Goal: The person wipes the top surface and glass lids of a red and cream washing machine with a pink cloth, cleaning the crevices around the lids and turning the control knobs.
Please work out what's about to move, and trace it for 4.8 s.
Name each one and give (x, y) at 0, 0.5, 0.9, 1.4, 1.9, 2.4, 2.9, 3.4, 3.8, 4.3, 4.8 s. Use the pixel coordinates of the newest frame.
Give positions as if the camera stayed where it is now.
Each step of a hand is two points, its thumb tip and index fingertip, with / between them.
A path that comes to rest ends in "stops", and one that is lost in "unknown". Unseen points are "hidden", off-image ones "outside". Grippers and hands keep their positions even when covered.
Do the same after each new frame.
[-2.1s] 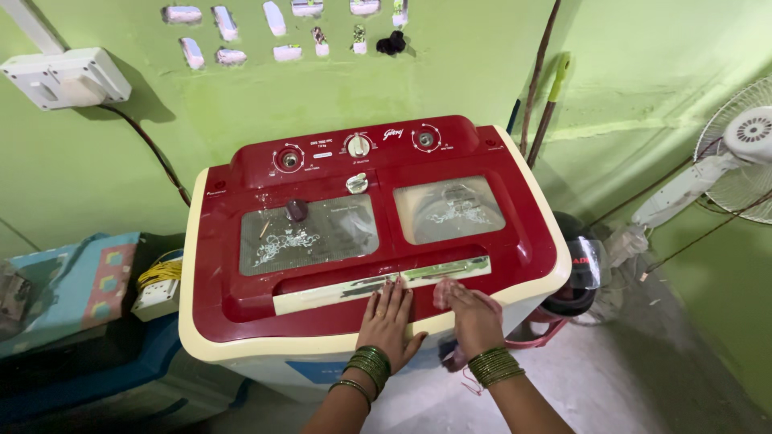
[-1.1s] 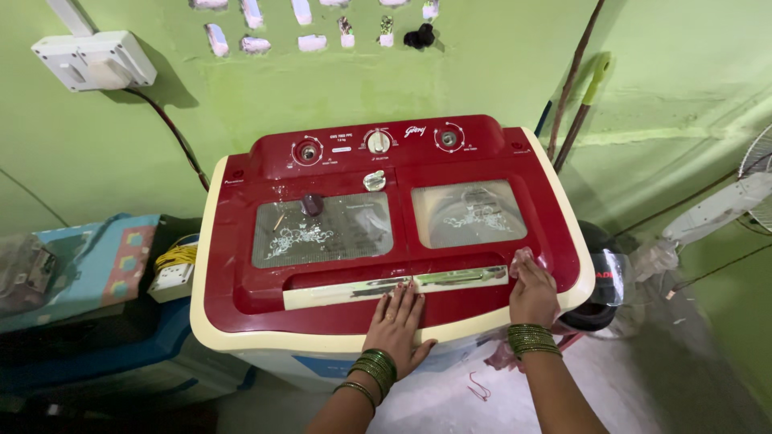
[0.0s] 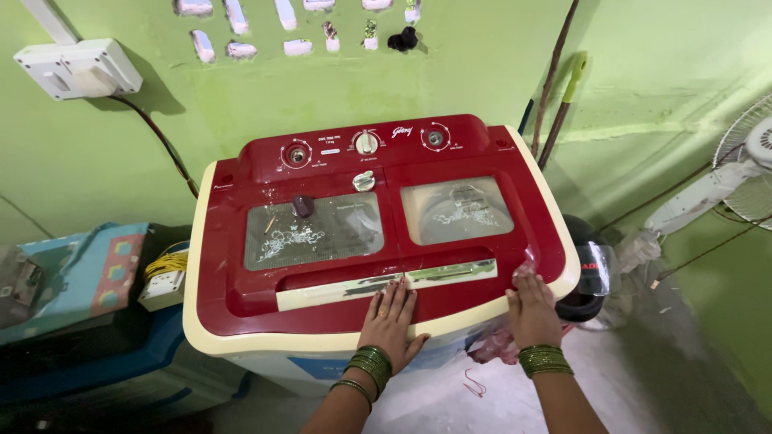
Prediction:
pink striped cloth: (497, 340) (528, 337) (529, 335) (519, 337) (519, 315) (477, 317) (503, 340) (532, 333) (525, 334) (499, 319) (451, 327)
left hand: (428, 334)/(411, 290) (425, 333)/(408, 291) (424, 333)/(409, 290) (425, 333)/(408, 290) (428, 333)/(410, 290) (426, 336)/(408, 289) (426, 335)/(408, 290) (425, 335)/(407, 289) (426, 334)/(407, 288) (416, 337)/(408, 291) (340, 350)/(334, 314)
right hand: (511, 291)/(520, 274) (531, 263)/(541, 244) (526, 259)/(556, 245) (512, 279)/(550, 265) (456, 306)/(482, 279) (437, 323)/(435, 295) (507, 293)/(520, 271) (526, 267)/(558, 246) (514, 289)/(554, 267) (432, 333)/(461, 291) (414, 330)/(404, 314)

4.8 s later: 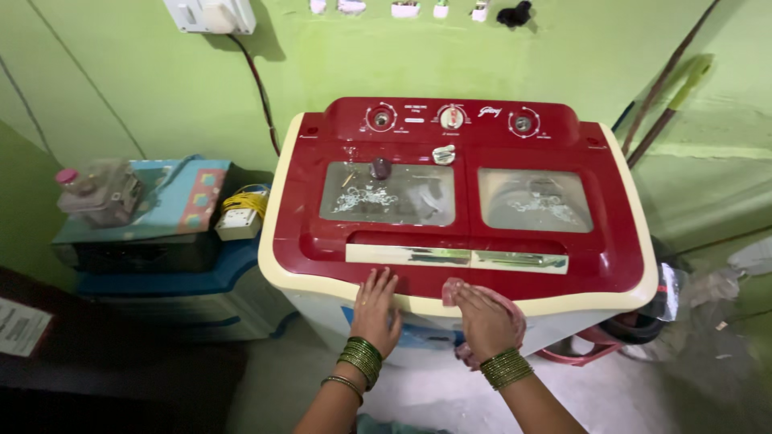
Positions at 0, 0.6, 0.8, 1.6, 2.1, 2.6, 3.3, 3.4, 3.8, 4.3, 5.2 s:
pink striped cloth: (504, 313) (428, 340) (450, 308) (352, 282) (338, 306) (356, 318) (379, 294) (384, 286) (359, 266) (336, 285) (481, 239)
left hand: (394, 310)/(394, 275) (350, 313)/(341, 278) (337, 313)/(325, 279) (295, 319)/(278, 288) (293, 322)/(275, 291) (301, 321)/(282, 290) (368, 289)/(367, 268) (371, 282)/(374, 275) (342, 248)/(349, 247) (321, 242)/(329, 244) (412, 213)/(416, 207)
right hand: (466, 308)/(458, 291) (418, 304)/(426, 273) (384, 308)/(394, 269) (289, 289)/(289, 250) (292, 285)/(280, 259) (341, 300)/(319, 287) (394, 257)/(381, 243) (401, 250)/(388, 233) (396, 244)/(387, 228) (366, 241)/(355, 246) (535, 158)/(526, 161)

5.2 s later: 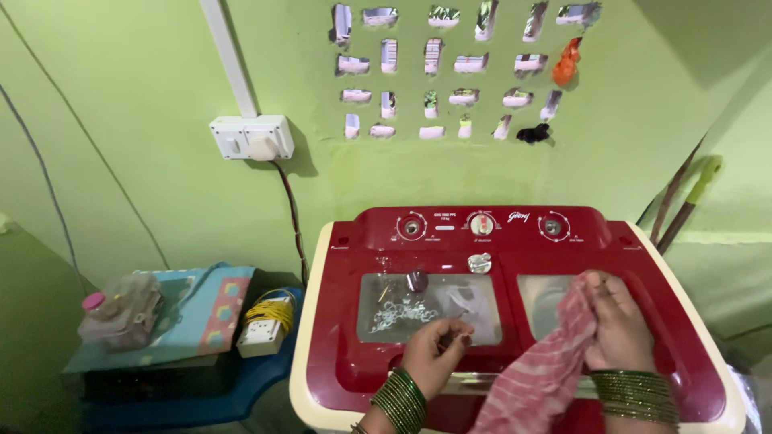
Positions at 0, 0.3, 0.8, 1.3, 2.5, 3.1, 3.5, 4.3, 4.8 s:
pink striped cloth: (545, 368) (571, 344) (583, 348) (580, 375) (580, 379) (579, 352) (600, 341) (593, 332) (605, 336)
left hand: (465, 338)/(468, 331) (472, 314)/(473, 309) (478, 310)/(478, 304) (485, 313)/(485, 306) (513, 311)/(511, 292) (524, 298)/(505, 265) (527, 299)/(506, 266) (533, 300)/(508, 266) (535, 301)/(509, 267)
right hand: (594, 278)/(581, 278) (582, 261)/(590, 253) (604, 267)/(599, 262) (574, 262)/(582, 254) (573, 282)/(562, 270) (633, 283)/(621, 273) (639, 257)/(628, 255) (603, 236)/(599, 236) (609, 249)/(602, 251)

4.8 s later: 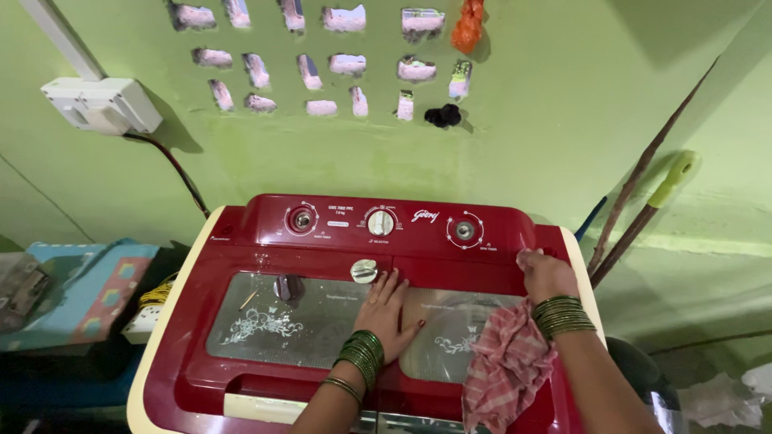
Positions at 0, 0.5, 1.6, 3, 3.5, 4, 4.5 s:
pink striped cloth: (507, 359) (507, 350) (488, 310) (484, 272) (490, 271) (498, 280) (517, 289)
right hand: (529, 259)/(522, 259) (518, 241)/(514, 235) (427, 203)/(424, 203) (415, 270)/(400, 248) (422, 235)/(408, 207) (437, 245)/(440, 216) (468, 266)/(451, 241)

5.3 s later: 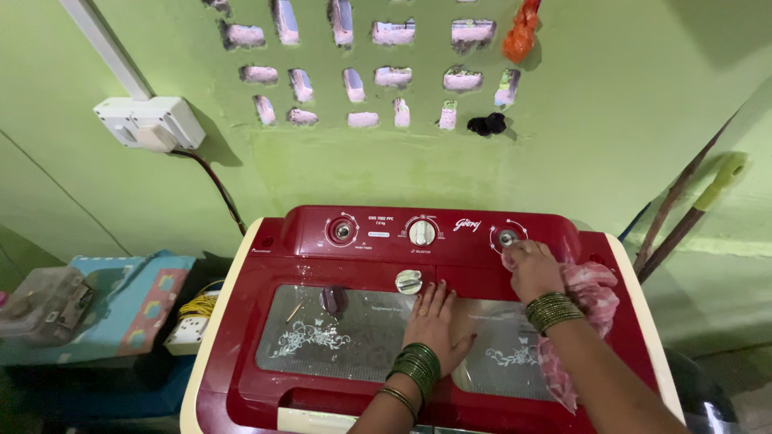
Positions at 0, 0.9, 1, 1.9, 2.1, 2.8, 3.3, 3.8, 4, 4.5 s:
pink striped cloth: (586, 301) (574, 297) (580, 298) (581, 317) (580, 318) (589, 302) (577, 296) (575, 296) (574, 296) (596, 305)
right hand: (520, 270)/(507, 257) (504, 265)/(496, 245) (512, 266)/(501, 252) (524, 250)/(502, 231) (524, 248)/(504, 231) (516, 261)/(514, 255) (500, 254)/(493, 245) (497, 259)/(495, 230) (503, 264)/(493, 241) (533, 261)/(517, 247)

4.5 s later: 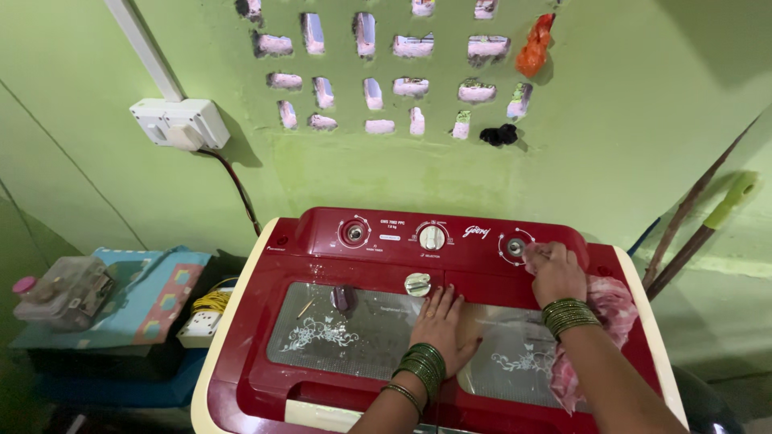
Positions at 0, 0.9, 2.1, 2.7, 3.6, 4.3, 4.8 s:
pink striped cloth: (603, 316) (581, 293) (592, 338) (608, 341) (566, 324) (611, 332) (636, 347)
right hand: (541, 270)/(526, 256) (501, 241)/(493, 226) (570, 257)/(565, 236) (567, 292)/(558, 280) (458, 277)/(457, 271) (544, 293)/(532, 287) (582, 293)/(575, 272)

